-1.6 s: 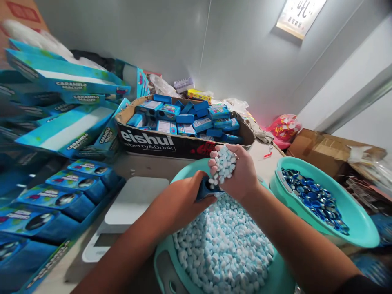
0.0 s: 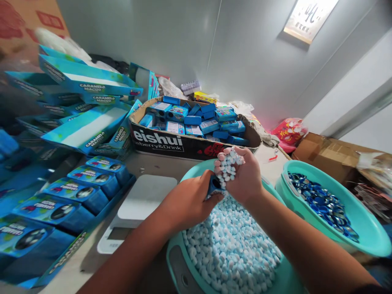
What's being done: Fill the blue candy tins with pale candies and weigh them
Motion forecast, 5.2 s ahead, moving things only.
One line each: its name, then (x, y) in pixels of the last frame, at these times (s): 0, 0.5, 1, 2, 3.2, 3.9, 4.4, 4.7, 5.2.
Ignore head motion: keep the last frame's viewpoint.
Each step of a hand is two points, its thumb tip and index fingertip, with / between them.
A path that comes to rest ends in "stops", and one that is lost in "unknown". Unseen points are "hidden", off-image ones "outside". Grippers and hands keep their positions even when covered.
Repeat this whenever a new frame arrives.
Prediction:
blue candy tin: (214, 185) (215, 186) (215, 186) (214, 186) (206, 172) (206, 172) (207, 171) stops
handful of pale candies: (228, 166) (228, 165) (226, 166) (219, 177) hidden hidden hidden hidden hidden
left hand: (220, 193)/(215, 184) (220, 195)/(216, 181) (220, 194)/(218, 176) (219, 194)/(216, 180) (211, 173)/(198, 163) (211, 172)/(198, 161) (210, 175)/(200, 163) (210, 174)/(201, 163) (213, 175)/(204, 164)
right hand: (234, 148)/(230, 151) (235, 147)/(230, 152) (233, 148)/(228, 154) (232, 149)/(220, 159) unknown

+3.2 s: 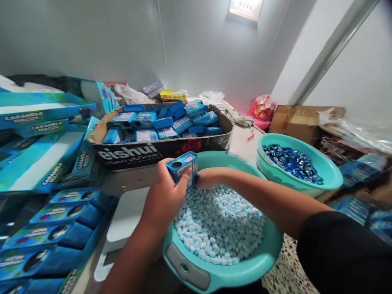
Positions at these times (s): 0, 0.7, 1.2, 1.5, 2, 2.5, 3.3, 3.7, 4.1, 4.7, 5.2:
blue candy tin: (184, 170) (182, 169) (184, 169) (183, 170) (186, 168) (183, 168) (177, 170) (190, 176) (195, 178) (195, 183) (194, 184)
handful of pale candies: hidden hidden hidden hidden hidden hidden (205, 178) (213, 157) (203, 147) (202, 155) (201, 157)
left hand: (187, 169)/(174, 163) (186, 169)/(173, 162) (187, 171)/(176, 163) (187, 170)/(176, 163) (190, 171)/(179, 163) (188, 172)/(176, 164) (181, 166)/(167, 161) (196, 178)/(187, 168) (198, 182)/(191, 174) (202, 189)/(195, 179) (202, 190)/(196, 177)

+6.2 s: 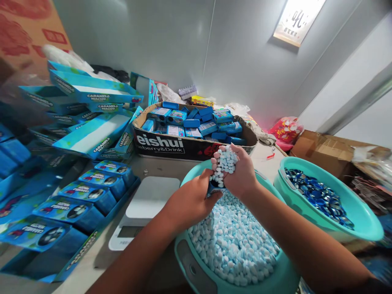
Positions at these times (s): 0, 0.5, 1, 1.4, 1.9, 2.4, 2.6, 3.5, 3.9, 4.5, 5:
blue candy tin: (214, 186) (215, 186) (214, 186) (215, 187) (215, 186) (213, 187) (214, 186) (213, 186) (214, 184) (211, 173) (208, 178)
handful of pale candies: (225, 163) (225, 163) (225, 165) (224, 167) (223, 167) (222, 168) (223, 168) (219, 178) hidden hidden hidden
left hand: (221, 192)/(217, 176) (221, 192)/(218, 174) (219, 193)/(218, 173) (220, 193)/(219, 173) (219, 193)/(218, 175) (220, 194)/(217, 176) (220, 192)/(218, 176) (219, 192)/(217, 174) (221, 191)/(220, 175) (216, 180)/(209, 162) (217, 181)/(212, 167)
right hand: (229, 146)/(223, 148) (229, 146)/(223, 150) (228, 145)/(225, 151) (228, 144)/(224, 151) (228, 144)/(223, 153) (226, 145)/(221, 154) (228, 145)/(223, 154) (231, 143)/(221, 158) (232, 142)/(223, 155) (219, 160)/(220, 169) (212, 165)/(210, 173)

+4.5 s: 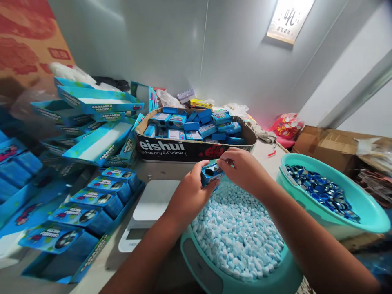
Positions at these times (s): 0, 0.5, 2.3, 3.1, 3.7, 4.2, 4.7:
blue candy tin: (212, 172) (210, 177) (207, 170) (169, 173) (173, 180) stops
left hand: (218, 178)/(210, 162) (218, 179)/(213, 167) (210, 171)/(202, 156) (174, 170)/(164, 148) (167, 166)/(166, 157) (152, 160)/(160, 157) (173, 182)/(169, 163)
right hand: (219, 160)/(221, 168) (212, 165)/(212, 173) (209, 176)/(207, 180) unknown

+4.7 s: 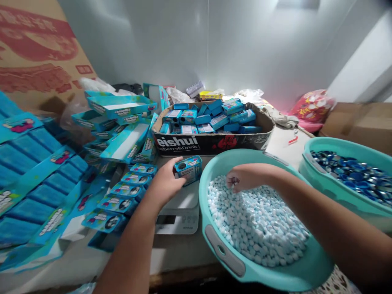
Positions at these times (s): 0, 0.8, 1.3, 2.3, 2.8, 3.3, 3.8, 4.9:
blue candy tin: (189, 171) (201, 165) (177, 178) (176, 180) (184, 160) (194, 164) (197, 165) (173, 180)
left hand: (190, 175)/(184, 157) (195, 178)/(208, 166) (179, 179)/(176, 160) (177, 172)/(171, 157) (194, 179)/(204, 170) (193, 179)/(204, 169) (202, 185)/(218, 181) (181, 180)/(175, 164)
right hand: (236, 194)/(231, 191) (227, 196)/(228, 192) (224, 195)/(227, 193) (227, 195)/(228, 194) (226, 196)/(227, 194) (228, 196)/(227, 194) (226, 195)/(227, 194) (224, 195)/(229, 194)

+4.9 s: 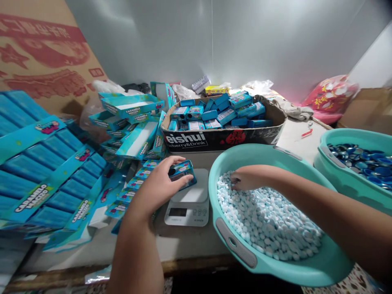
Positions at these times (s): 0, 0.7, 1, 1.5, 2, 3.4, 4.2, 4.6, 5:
blue candy tin: (183, 174) (182, 176) (183, 175) (181, 175) (187, 182) (186, 182) (190, 180) (103, 241) (74, 263)
left hand: (191, 174)/(184, 159) (178, 157)/(177, 158) (189, 173)/(183, 163) (187, 177)/(181, 160) (190, 178)/(186, 160) (156, 152)/(154, 148) (186, 187)/(191, 170) (101, 223)/(72, 232) (77, 237)/(42, 261)
right hand: (233, 189)/(238, 188) (234, 189)/(238, 189) (234, 188)/(237, 189) (237, 189)/(238, 187) (232, 172)/(233, 172) unknown

